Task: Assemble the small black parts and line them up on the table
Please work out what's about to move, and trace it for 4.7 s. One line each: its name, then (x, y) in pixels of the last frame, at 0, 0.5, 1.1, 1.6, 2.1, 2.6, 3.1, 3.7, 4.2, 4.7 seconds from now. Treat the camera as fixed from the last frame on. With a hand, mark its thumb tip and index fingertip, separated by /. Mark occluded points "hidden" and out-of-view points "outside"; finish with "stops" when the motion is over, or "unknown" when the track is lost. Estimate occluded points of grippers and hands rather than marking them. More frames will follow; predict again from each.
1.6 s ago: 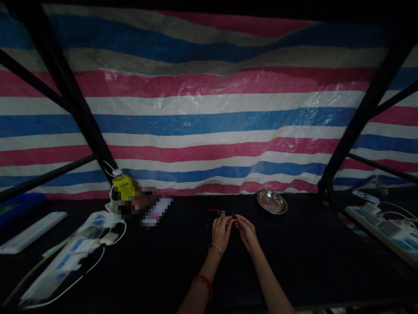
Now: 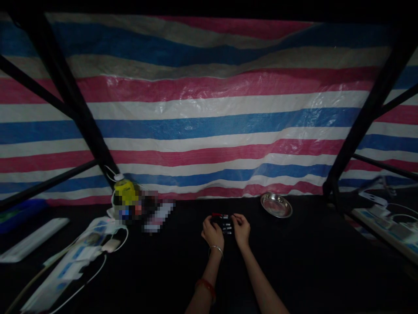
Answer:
left hand: (213, 224)/(212, 217) (218, 222)/(218, 216) (220, 219)/(222, 217) (213, 217)/(215, 221) (211, 218)/(211, 220) (209, 219)/(210, 220) (214, 223)/(213, 218) (215, 224)/(215, 219) (214, 224)/(214, 220) (217, 223)/(217, 217)
right hand: (233, 216)/(234, 216) (236, 215)/(236, 213) (231, 208)/(232, 204) (233, 216)/(234, 214) (232, 219)/(232, 216) (231, 220)/(231, 218) (234, 219)/(234, 216) (238, 223)/(235, 216) (241, 223)/(235, 220) (242, 225)/(237, 222)

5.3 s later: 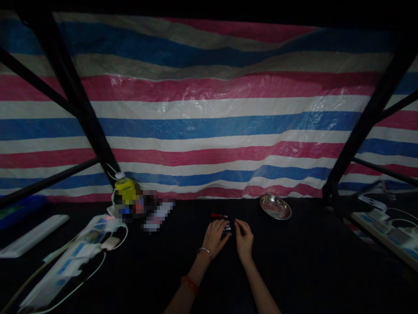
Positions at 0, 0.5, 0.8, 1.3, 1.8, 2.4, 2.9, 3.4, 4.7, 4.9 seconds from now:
red pen: (219, 216) (219, 216) (219, 216) (219, 216) (219, 216) (219, 216) (219, 216) (219, 216) (208, 213) (207, 215)
left hand: (228, 234)/(229, 222) (224, 236)/(229, 221) (225, 236)/(230, 221) (227, 234)/(231, 221) (219, 242)/(216, 232) (207, 240)/(211, 240) (223, 235)/(225, 233) (228, 233)/(226, 225) (207, 218)/(205, 214) (209, 217)/(207, 214)
right hand: (238, 224)/(235, 221) (229, 229)/(228, 223) (230, 228)/(229, 223) (230, 228)/(229, 224) (239, 224)/(238, 218) (233, 226)/(232, 222) (228, 230)/(226, 227) (230, 227)/(228, 222) (214, 208)/(211, 207) (209, 206)/(206, 205)

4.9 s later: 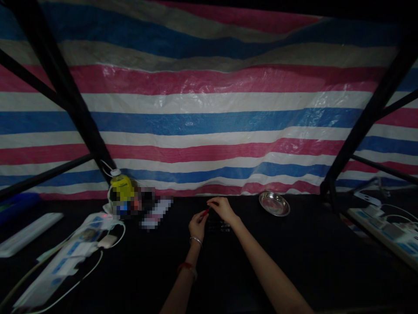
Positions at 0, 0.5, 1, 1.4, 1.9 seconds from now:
red pen: (206, 212) (207, 212) (216, 213) (216, 213) (219, 214)
left hand: (208, 215)/(206, 211) (210, 214)/(208, 210) (206, 213)/(205, 211) (207, 216)/(208, 215) (217, 220)/(214, 210)
right hand: (208, 203)/(205, 202) (213, 207)/(208, 204) (222, 211)/(221, 210) (222, 213)/(221, 212) (225, 215)/(225, 208)

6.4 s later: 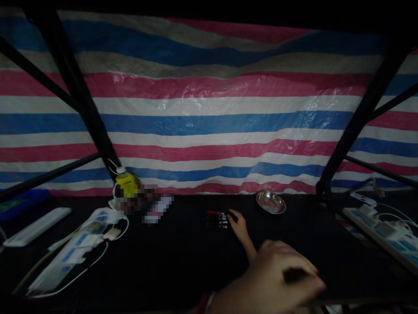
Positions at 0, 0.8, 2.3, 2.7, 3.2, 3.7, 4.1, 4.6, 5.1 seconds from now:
left hand: (303, 272)/(303, 265) (203, 224)/(201, 218) (221, 232)/(223, 229) (216, 230)/(215, 218) (215, 230)/(214, 219) (211, 227)/(211, 218) (212, 227)/(215, 223) (214, 228)/(217, 227) (215, 229)/(218, 230)
right hand: (229, 216)/(229, 211) (223, 230)/(224, 226) (228, 226)/(224, 224) (226, 228)/(223, 226) (224, 233)/(219, 231) (226, 229)/(222, 225) (230, 222)/(227, 222) (235, 218)/(232, 216) (235, 220)/(233, 215)

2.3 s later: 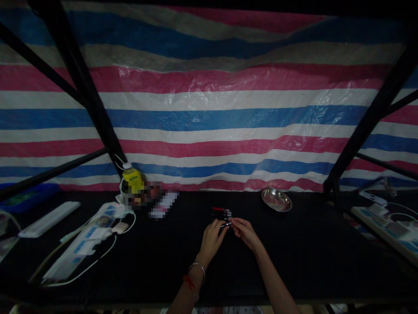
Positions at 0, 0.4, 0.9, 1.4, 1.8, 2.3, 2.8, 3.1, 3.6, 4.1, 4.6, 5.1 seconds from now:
left hand: (226, 228)/(228, 225) (222, 225)/(221, 214) (221, 226)/(219, 215) (217, 223)/(217, 214) (218, 223)/(221, 219) (219, 223)/(222, 222) (220, 225)/(223, 226) (219, 225)/(222, 226) (219, 225)/(222, 225) (218, 225)/(222, 225) (212, 224)/(215, 221) (213, 220)/(214, 220)
right hand: (233, 222)/(230, 220) (232, 224)/(229, 222) (229, 228)/(225, 226) (231, 224)/(228, 221) (235, 218)/(232, 218) (240, 214)/(237, 212) (240, 217)/(238, 212) (240, 217)/(239, 212) (240, 218)/(237, 214) (241, 218)/(237, 212) (234, 223)/(228, 217) (233, 222)/(232, 222)

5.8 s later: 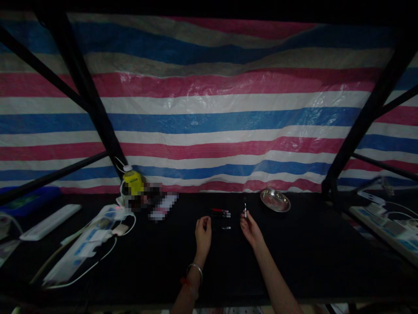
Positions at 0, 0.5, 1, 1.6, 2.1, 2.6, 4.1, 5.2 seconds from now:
black pen: (222, 216) (222, 216) (222, 216) (222, 216) (222, 216) (222, 216) (223, 216) (230, 207)
black pen: (245, 210) (227, 220) (225, 225) (220, 220) (219, 220) (220, 221) (223, 223) (223, 223)
left hand: (209, 218)/(210, 218) (213, 219)/(212, 217) (222, 227)/(220, 220) (213, 221)/(212, 219) (213, 221)/(213, 219) (213, 223)/(217, 220) (219, 224)/(222, 222) (212, 218)/(212, 217)
right hand: (246, 212)/(244, 212) (233, 222)/(231, 222) (230, 227)/(229, 227) (233, 224)/(229, 221) (246, 214)/(245, 209) (246, 217)/(244, 214) (234, 219)/(230, 214) (239, 213)/(238, 211)

